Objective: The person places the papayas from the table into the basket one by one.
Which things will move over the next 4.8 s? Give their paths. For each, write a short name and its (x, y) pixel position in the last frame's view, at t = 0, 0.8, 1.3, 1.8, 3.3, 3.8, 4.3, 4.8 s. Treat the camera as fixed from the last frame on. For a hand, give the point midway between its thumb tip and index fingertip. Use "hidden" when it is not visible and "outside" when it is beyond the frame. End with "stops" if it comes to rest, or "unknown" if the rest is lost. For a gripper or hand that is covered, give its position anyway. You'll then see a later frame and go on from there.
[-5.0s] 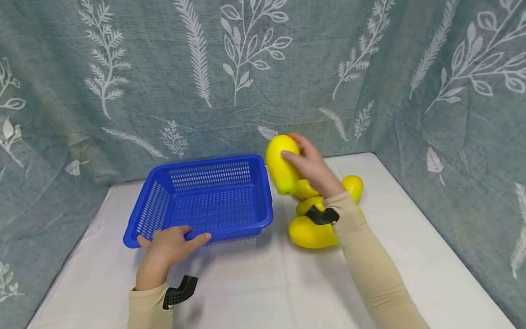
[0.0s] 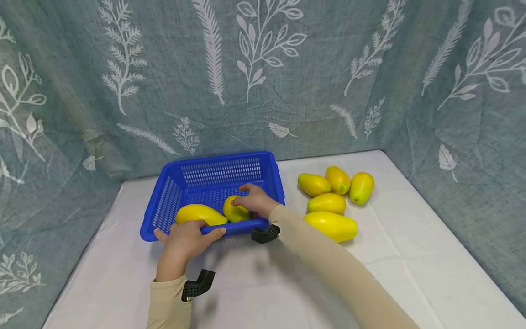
small yellow papaya: (236, 209) (258, 208) stops
small yellow papaya: (361, 188) (361, 188) (361, 188) (361, 189) (252, 174) (231, 195) (226, 207) (231, 207)
right hand: (226, 195) (351, 150) (376, 166) (353, 174) (244, 158) (221, 181) (221, 190) (257, 168)

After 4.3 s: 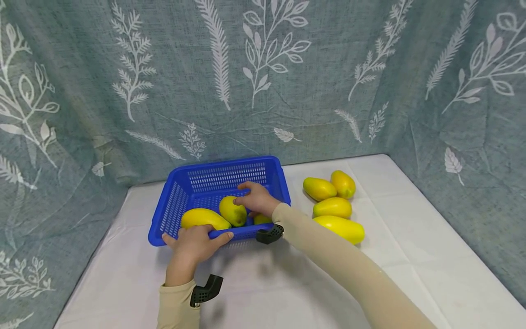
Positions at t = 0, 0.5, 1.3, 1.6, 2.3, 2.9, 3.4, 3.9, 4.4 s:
small yellow papaya: (332, 208) (332, 208) (332, 208) (332, 208) (332, 210) (333, 191) (271, 170) (248, 190) (254, 188)
right hand: (227, 194) (263, 172) (354, 189) (347, 195) (320, 198) (320, 177) (267, 158) (245, 180) (248, 180)

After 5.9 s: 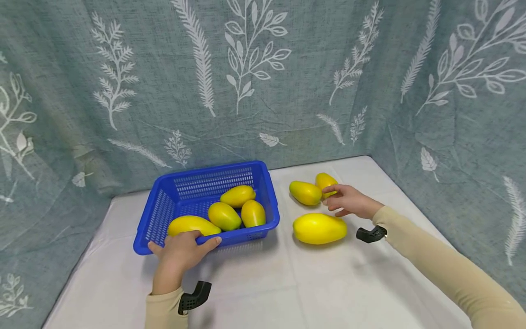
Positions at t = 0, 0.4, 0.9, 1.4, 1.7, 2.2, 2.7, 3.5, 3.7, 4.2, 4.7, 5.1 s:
large yellow papaya: (320, 228) (315, 237) (314, 230) (285, 171) (241, 184) (221, 205) (230, 204) stops
small yellow papaya: (327, 185) (327, 185) (327, 185) (327, 185) (327, 185) (327, 185) (327, 185) (327, 185) (327, 185) (324, 186) (328, 181) (307, 154)
right hand: (312, 196) (295, 217) (296, 207) (281, 151) (244, 163) (231, 183) (249, 173) (339, 161) (336, 166) (315, 178) (319, 173) (299, 149)

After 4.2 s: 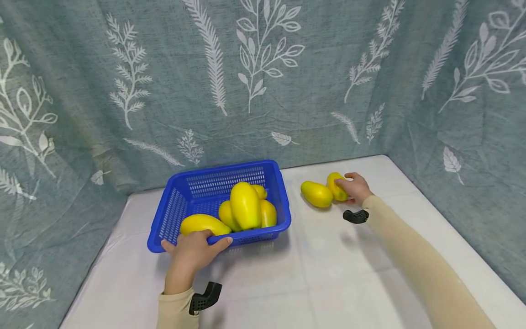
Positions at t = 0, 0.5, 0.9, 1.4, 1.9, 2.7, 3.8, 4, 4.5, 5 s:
small yellow papaya: (338, 186) (342, 182) (320, 154) (264, 174) (256, 189) (243, 194) stops
small yellow papaya: (316, 194) (316, 194) (316, 194) (316, 194) (316, 194) (316, 194) (316, 194) (320, 194) (314, 195) (305, 170)
right hand: (329, 177) (333, 173) (312, 149) (256, 165) (245, 181) (255, 173) (320, 175) (311, 182) (303, 185) (296, 162)

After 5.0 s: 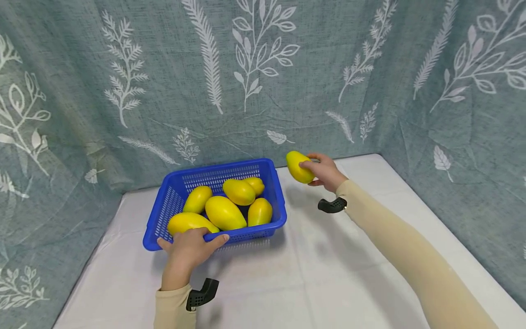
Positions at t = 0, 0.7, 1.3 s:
small yellow papaya: (300, 167) (256, 190) (241, 211)
right hand: (292, 161) (248, 182) (238, 197)

